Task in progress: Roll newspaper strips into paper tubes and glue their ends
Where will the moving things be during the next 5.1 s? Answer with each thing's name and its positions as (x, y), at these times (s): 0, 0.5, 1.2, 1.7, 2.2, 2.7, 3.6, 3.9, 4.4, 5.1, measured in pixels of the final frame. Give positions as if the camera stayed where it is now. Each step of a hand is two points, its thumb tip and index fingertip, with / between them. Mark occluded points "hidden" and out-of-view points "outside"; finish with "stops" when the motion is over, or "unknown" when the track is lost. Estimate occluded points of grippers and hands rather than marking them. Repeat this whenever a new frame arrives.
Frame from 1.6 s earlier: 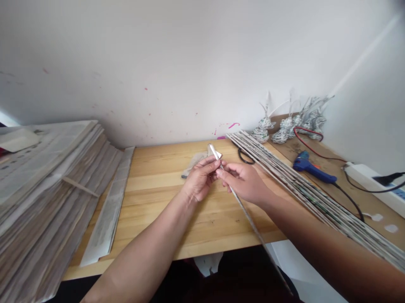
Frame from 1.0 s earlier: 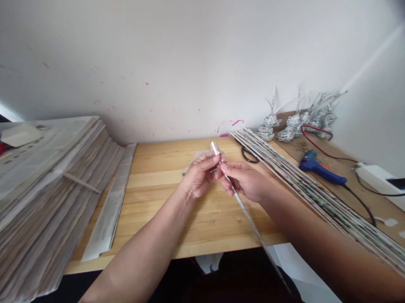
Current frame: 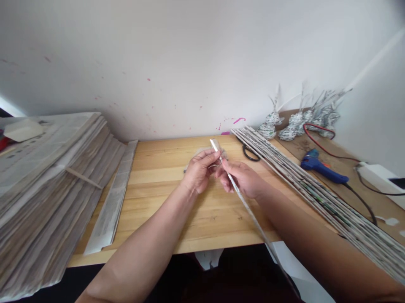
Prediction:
rolled newspaper tube: (247, 206) (258, 206) (257, 206) (255, 210) (256, 208) (261, 211) (261, 215) (254, 214) (265, 226) (259, 233)
left hand: (221, 152)/(220, 153) (221, 153)/(221, 153) (222, 153)/(222, 154) (224, 155)/(224, 159) (223, 155)/(224, 156) (222, 154)/(223, 158) (221, 153)/(222, 156) (216, 150)/(216, 153) (208, 145)/(208, 146) (219, 157)/(220, 154)
right hand: (223, 161)/(220, 177) (225, 158)/(223, 172) (226, 162)/(228, 177) (225, 161)/(224, 176) (225, 159)/(223, 175) (226, 159)/(222, 173) (225, 160)/(221, 174) (224, 161)/(221, 175) (221, 166)/(222, 177) (224, 176)/(223, 181)

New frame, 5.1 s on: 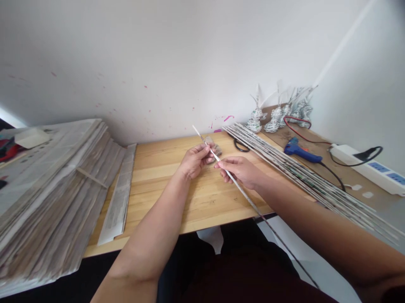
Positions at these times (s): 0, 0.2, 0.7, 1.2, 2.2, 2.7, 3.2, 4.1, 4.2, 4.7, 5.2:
rolled newspaper tube: (247, 197) (251, 192) (251, 187) (254, 170) (257, 175) (257, 175) (257, 175) hidden hidden hidden hidden
left hand: (212, 147)/(213, 145) (216, 154)/(216, 148) (220, 159)/(220, 148) (213, 150)/(210, 143) (198, 139)/(201, 149) (216, 150)/(214, 159) (213, 149)/(212, 158) (172, 162)/(177, 159) (149, 179)/(150, 172) (112, 242)/(108, 226) (115, 229)/(119, 225)
right hand: (218, 163)/(217, 168) (218, 165)/(220, 168) (220, 165)/(222, 169) (238, 164)/(240, 170) (197, 185)/(201, 188) unknown

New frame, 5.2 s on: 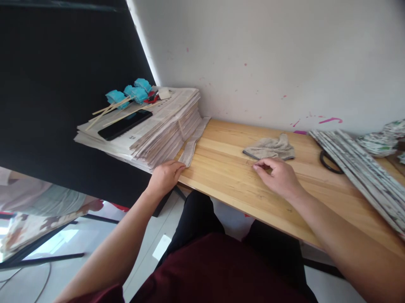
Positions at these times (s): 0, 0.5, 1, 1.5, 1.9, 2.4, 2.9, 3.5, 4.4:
long newspaper strip with green print: (194, 141) (193, 141) (191, 142) (192, 142) (191, 142) (198, 137) (240, 160) (235, 163) (250, 173)
crumpled beige cloth: (270, 149) (270, 149) (270, 149) (270, 149) (270, 149) (270, 149) (281, 147) (303, 138) (303, 138)
left hand: (184, 168)/(186, 167) (182, 169)/(185, 167) (181, 169)/(184, 167) (183, 169)/(185, 168) (183, 170)/(185, 167) (188, 160)/(189, 158) (236, 192)/(238, 190) (234, 164)/(226, 156) (253, 176)/(250, 173)
right hand: (256, 166)/(254, 168) (255, 166)/(254, 167) (255, 166)/(254, 167) (255, 166)/(254, 167) (255, 166)/(254, 167) (250, 167)/(244, 163) (262, 157)/(260, 154) (254, 153)/(251, 155) (254, 149)/(249, 160)

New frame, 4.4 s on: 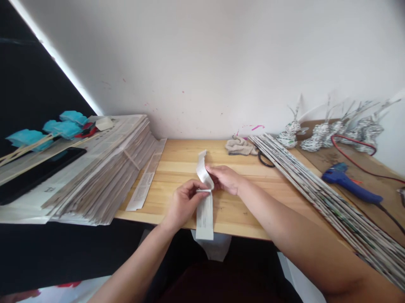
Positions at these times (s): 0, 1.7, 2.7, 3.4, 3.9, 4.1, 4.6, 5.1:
long newspaper strip with green print: (206, 189) (220, 199) (227, 204) (229, 201) (228, 190) (228, 186) (222, 185) (227, 171)
folded newspaper strip: hidden hidden (193, 163) (174, 148) (170, 152) (167, 151) (158, 160) (154, 172)
left hand: (208, 192)/(206, 189) (222, 175)/(223, 165) (191, 149)/(189, 150) (158, 124)/(158, 125) (160, 129)/(161, 135) (157, 131)/(159, 137) (160, 137)/(162, 140) (162, 152)/(162, 150)
right hand: (205, 165)/(204, 176) (210, 163)/(212, 168) (202, 179)/(199, 179) (206, 196)/(200, 195) (213, 172)/(205, 168) (215, 171)/(206, 165) (209, 183)/(198, 178) (216, 162)/(209, 157)

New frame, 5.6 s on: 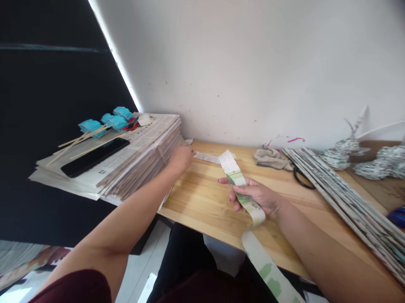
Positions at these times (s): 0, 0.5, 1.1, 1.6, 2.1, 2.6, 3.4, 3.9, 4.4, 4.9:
long newspaper strip with green print: (248, 202) (233, 224) (231, 232) (240, 221) (241, 212) (247, 213) (245, 220) stops
crumpled beige cloth: (273, 158) (273, 158) (273, 158) (273, 158) (273, 158) (264, 161) (257, 153) stops
left hand: (198, 155)/(196, 158) (241, 213)/(242, 220) (220, 257)/(218, 262) (224, 283)/(221, 291) (249, 153)/(245, 158) (253, 161)/(254, 162) (257, 164)/(260, 166) (253, 163)/(256, 164) (259, 164)/(259, 165) (263, 167)/(263, 170)
right hand: (233, 188)/(222, 181) (256, 217)/(221, 205) (247, 165)/(237, 170) (244, 172)/(232, 178) (245, 168)/(241, 181) (266, 164)/(265, 169) (264, 163)/(262, 152) (273, 159)/(270, 160) (268, 156)/(264, 158) (264, 163)/(258, 169)

